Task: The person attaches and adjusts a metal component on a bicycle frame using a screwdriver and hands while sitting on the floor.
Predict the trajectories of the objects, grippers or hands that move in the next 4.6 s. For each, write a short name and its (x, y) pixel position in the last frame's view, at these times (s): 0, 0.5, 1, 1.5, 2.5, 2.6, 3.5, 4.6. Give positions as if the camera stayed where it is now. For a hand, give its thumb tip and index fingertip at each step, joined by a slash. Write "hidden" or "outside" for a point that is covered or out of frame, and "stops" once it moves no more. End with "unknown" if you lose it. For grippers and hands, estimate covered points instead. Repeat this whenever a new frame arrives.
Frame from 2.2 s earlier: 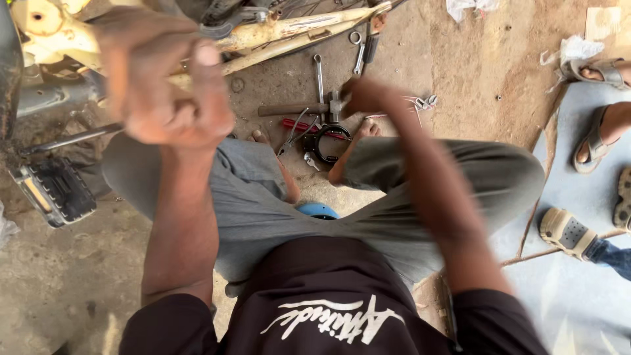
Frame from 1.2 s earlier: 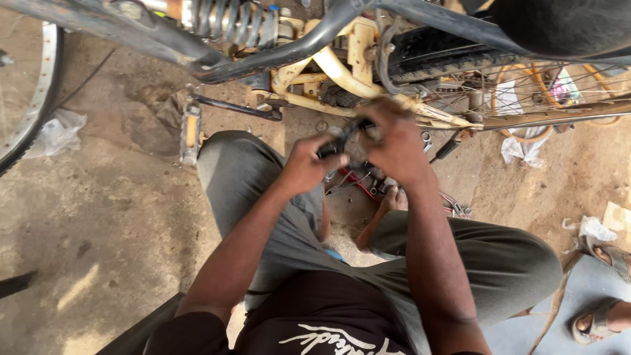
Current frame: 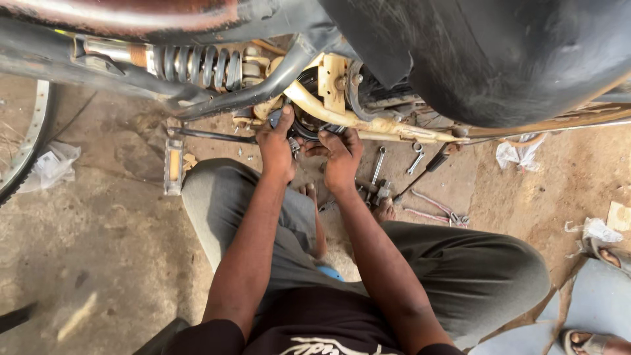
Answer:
black ring-shaped bicycle lock: (312, 110) (302, 108) (311, 114) (308, 118) (298, 128) (298, 128) (300, 130) (324, 142)
left hand: (289, 105)/(291, 106) (293, 102)/(289, 97) (300, 111)/(293, 107) (243, 99)/(243, 92) (257, 42)/(257, 35) (258, 40)/(258, 33) (249, 25)/(250, 19) (234, 28)/(235, 25)
right hand: (325, 131)/(324, 122) (326, 130)/(326, 120) (324, 132)/(324, 124) (324, 134)/(325, 125) (313, 142)/(312, 133) (315, 141)/(313, 134) (325, 139)/(319, 137) (350, 147)/(349, 141)

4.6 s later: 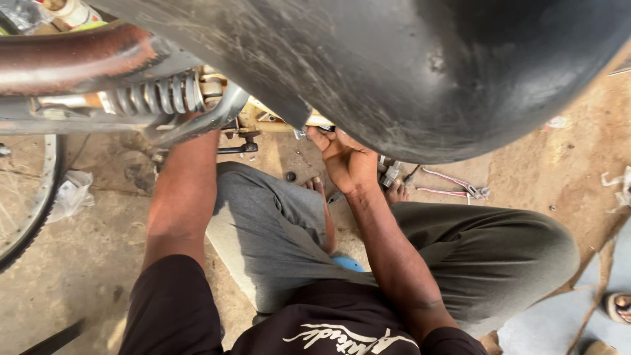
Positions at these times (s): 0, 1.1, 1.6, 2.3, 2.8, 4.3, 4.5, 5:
black ring-shaped bicycle lock: (314, 126) hidden hidden hidden hidden hidden (336, 141) (336, 141)
left hand: (211, 29)/(213, 26) (211, 19)/(214, 20) (211, 18)/(214, 20) (215, 12)/(218, 17) (210, 12)/(213, 18) unknown
right hand: (338, 127)/(337, 121) (398, 160)/(397, 150) (409, 157)/(407, 147) (427, 153)/(427, 140) (399, 156)/(397, 144) (439, 173)/(436, 175) (373, 186)/(372, 183) (381, 178)/(381, 176)

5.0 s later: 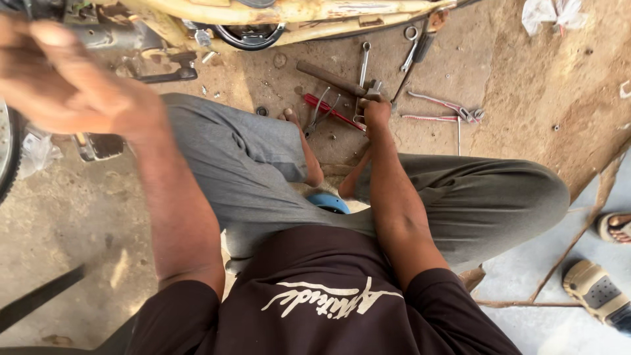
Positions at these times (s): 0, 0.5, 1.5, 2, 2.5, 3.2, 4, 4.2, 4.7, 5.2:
left hand: (76, 41)/(46, 33) outside unknown
right hand: (361, 103)/(362, 101) (375, 97)/(380, 94) unknown

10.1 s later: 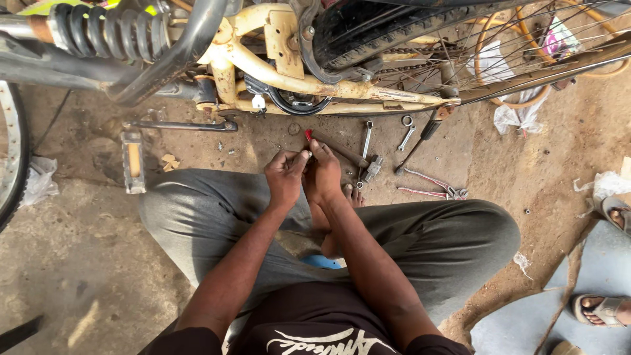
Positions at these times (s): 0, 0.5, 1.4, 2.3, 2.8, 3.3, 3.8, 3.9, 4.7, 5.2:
perforated metal strip: hidden hidden hidden hidden (297, 163) (283, 160) (270, 160) (272, 166) (302, 168) (302, 168)
perforated metal strip: hidden hidden hidden hidden hidden (283, 154) (267, 157) (269, 162) (286, 149) (291, 146)
left hand: (304, 154)/(301, 162) (300, 155)/(296, 160) (307, 157)/(301, 162) (308, 170)/(308, 162) (297, 171)/(298, 160) (284, 146)/(286, 148) (270, 147)/(272, 148) (270, 155)/(271, 154) (290, 145)/(285, 147) (286, 144)/(289, 146)
right hand: (315, 145)/(309, 147) (312, 152)/(308, 147) (319, 148)/(310, 146) (313, 162)/(311, 160) (298, 160)/(300, 162) (328, 158)/(326, 157) (324, 148)/(321, 155) (328, 144)/(324, 151) (299, 145)/(301, 141) (296, 145)/(295, 137)

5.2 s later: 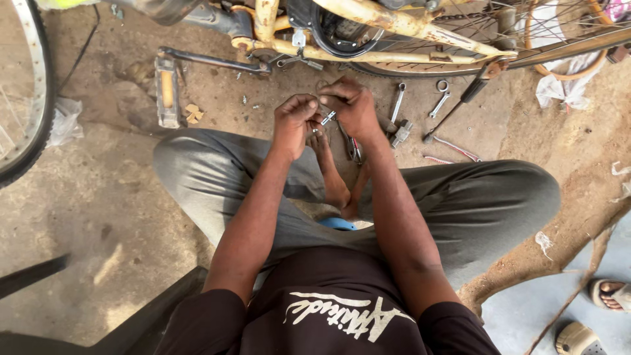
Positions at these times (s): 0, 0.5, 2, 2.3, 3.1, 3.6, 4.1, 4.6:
black ring-shaped bicycle lock: (341, 31) (341, 31) (349, 15) (356, 24) (365, 21) (343, 19) (340, 14) (319, 16)
left hand: (311, 100)/(314, 102) (306, 98)/(307, 93) (302, 16)/(307, 8) (310, 20)/(313, 6) (330, 31)/(317, 22) (344, 31)/(340, 34) (342, 25)/(339, 24) (342, 33)/(325, 11)
right hand: (321, 101)/(321, 92) (312, 114)/(315, 85) (366, 67)/(361, 59) (366, 50)/(356, 48) (350, 39)/(340, 39) (388, 34)/(357, 31) (376, 36)/(366, 34) (350, 46)/(358, 24)

